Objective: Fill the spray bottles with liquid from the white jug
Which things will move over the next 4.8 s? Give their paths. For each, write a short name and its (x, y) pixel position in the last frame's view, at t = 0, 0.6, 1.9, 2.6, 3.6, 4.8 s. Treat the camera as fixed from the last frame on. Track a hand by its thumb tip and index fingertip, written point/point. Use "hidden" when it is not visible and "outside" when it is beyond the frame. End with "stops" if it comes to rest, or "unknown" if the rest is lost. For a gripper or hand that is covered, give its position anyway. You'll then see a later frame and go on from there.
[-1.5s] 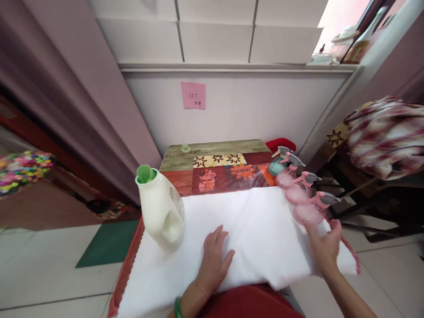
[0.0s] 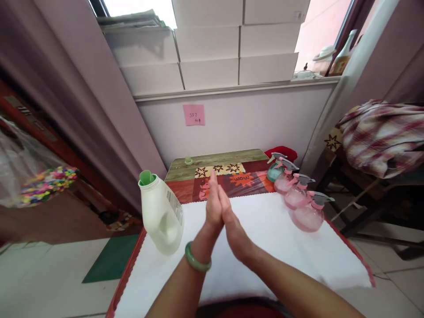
white jug with green spout: (162, 215) (162, 215) (162, 215) (162, 215) (162, 215) (186, 193)
right hand: (226, 199)/(219, 179) (231, 197)/(221, 185) (233, 205)/(235, 180) (240, 192)/(239, 168) (255, 230)/(255, 225) (204, 207)/(205, 200)

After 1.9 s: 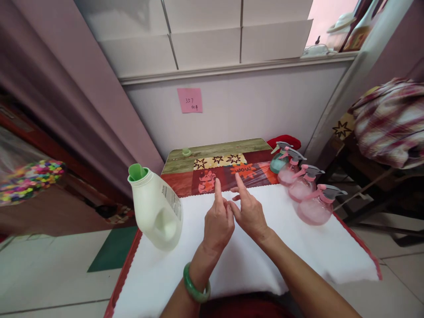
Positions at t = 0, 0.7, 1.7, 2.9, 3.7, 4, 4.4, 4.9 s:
white jug with green spout: (156, 209) (156, 209) (156, 209) (181, 189) (220, 183) (221, 179) stops
translucent pink spray bottle: (314, 210) (314, 210) (314, 210) (314, 210) (314, 210) (314, 210) (315, 208) (288, 207)
grey and pink spray head with tube: (331, 193) (331, 193) (331, 193) (331, 193) (331, 193) (331, 193) (330, 192) (305, 175)
left hand: (227, 205)/(217, 179) (213, 194)/(210, 166) (112, 209)/(115, 207) (159, 184)/(160, 184) (220, 195)/(205, 176) (183, 198)/(164, 198) (178, 201)/(170, 201) (210, 204)/(212, 200)
right hand: (234, 200)/(237, 174) (241, 186)/(241, 160) (257, 225)/(256, 219) (202, 203)/(203, 195) (242, 189)/(244, 180) (308, 208)/(321, 206) (298, 207)/(327, 209) (279, 216)/(291, 194)

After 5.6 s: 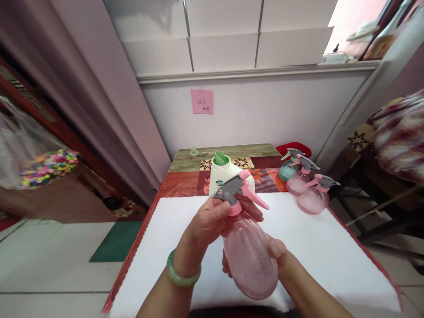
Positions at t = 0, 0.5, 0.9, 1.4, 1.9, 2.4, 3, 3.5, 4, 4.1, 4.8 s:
translucent pink spray bottle: (249, 254) (239, 229) (247, 226) (239, 229) (262, 221) (267, 164) (255, 161) (251, 159) (249, 157) stops
grey and pink spray head with tube: (235, 191) (231, 184) (236, 186) (198, 180) (133, 193) (182, 210) stops
left hand: (233, 203)/(253, 209) (244, 200)/(241, 188) (250, 204)/(241, 195) (211, 187)/(209, 179) (135, 194)/(140, 192) (180, 215)/(182, 209) (182, 214)/(184, 209) (179, 212)/(183, 209) (180, 213)/(186, 209) stops
right hand: (273, 254)/(227, 241) (229, 245)/(238, 205) (229, 237)/(256, 202) (228, 244)/(244, 208) (251, 230)/(268, 205) (254, 175)/(270, 147) (249, 171)/(254, 144) (247, 169)/(248, 143) (246, 166)/(245, 141) (246, 165)/(244, 140) (251, 162)/(243, 137)

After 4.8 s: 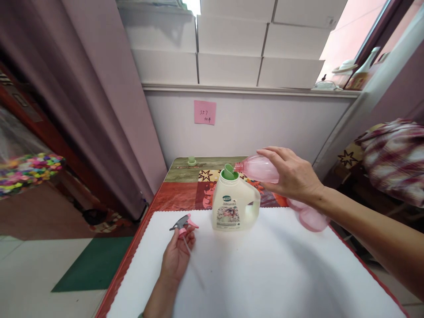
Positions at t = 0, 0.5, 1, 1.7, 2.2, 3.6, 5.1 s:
translucent pink spray bottle: (260, 169) (262, 167) (262, 167) (262, 167) (261, 166) (258, 163) (241, 148)
right hand: (263, 177)/(256, 152) (265, 175)/(258, 150) (269, 174)/(258, 150) (269, 172)/(255, 149) (271, 170)/(254, 149) (272, 165)/(251, 151) (251, 157)/(228, 162)

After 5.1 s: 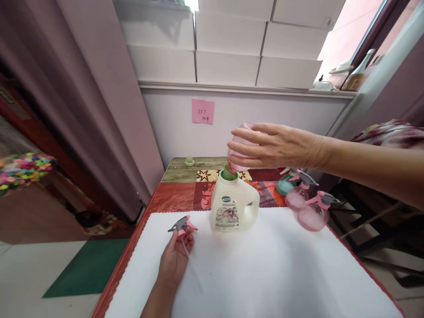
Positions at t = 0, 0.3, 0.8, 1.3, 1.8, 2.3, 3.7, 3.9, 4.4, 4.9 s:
translucent pink spray bottle: (241, 148) (241, 148) (242, 147) (249, 154) (273, 220) (253, 264) (248, 271) (250, 272) (251, 266) (257, 266)
grey and pink spray head with tube: (182, 226) (181, 226) (182, 226) (182, 226) (168, 208) (165, 203) (199, 221) (201, 222) (185, 216) (209, 218)
left hand: (179, 231)/(187, 227) (179, 230)/(187, 227) (179, 230)/(187, 226) (179, 230)/(186, 226) (163, 215)/(172, 206) (158, 214)/(170, 205) (204, 230)/(210, 227) (208, 231)/(214, 230) (185, 220)/(196, 217) (217, 226)/(223, 224)
right hand: (252, 157)/(228, 163) (253, 158)/(228, 162) (255, 159)/(230, 162) (259, 154)/(237, 155) (270, 236)/(273, 203) (255, 282)/(250, 240) (242, 281)/(258, 268) (243, 280)/(256, 275) (243, 280)/(265, 262) (251, 273)/(262, 274)

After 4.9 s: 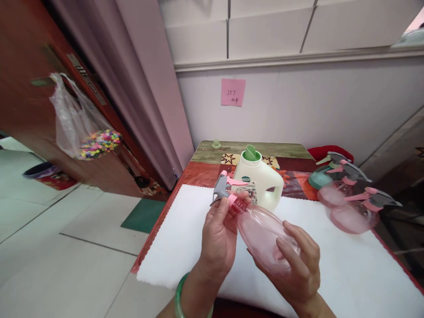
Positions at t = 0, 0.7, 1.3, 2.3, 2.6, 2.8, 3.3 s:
translucent pink spray bottle: (266, 238) (264, 239) (263, 242) (250, 243) (246, 236) (246, 245) (236, 240)
grey and pink spray head with tube: (224, 187) (228, 187) (225, 192) (218, 185) (215, 183) (217, 185) (210, 186)
left hand: (230, 195)/(236, 195) (235, 195)/(240, 196) (230, 205)/(238, 201) (220, 200)/(228, 196) (216, 198)/(224, 193) (215, 200)/(226, 197) (206, 200)/(217, 197)
right hand: (260, 244)/(269, 243) (258, 244)/(268, 243) (256, 247)/(271, 249) (273, 225)/(244, 223) (235, 264)/(258, 220) (267, 236)/(234, 241) (237, 263)/(237, 228)

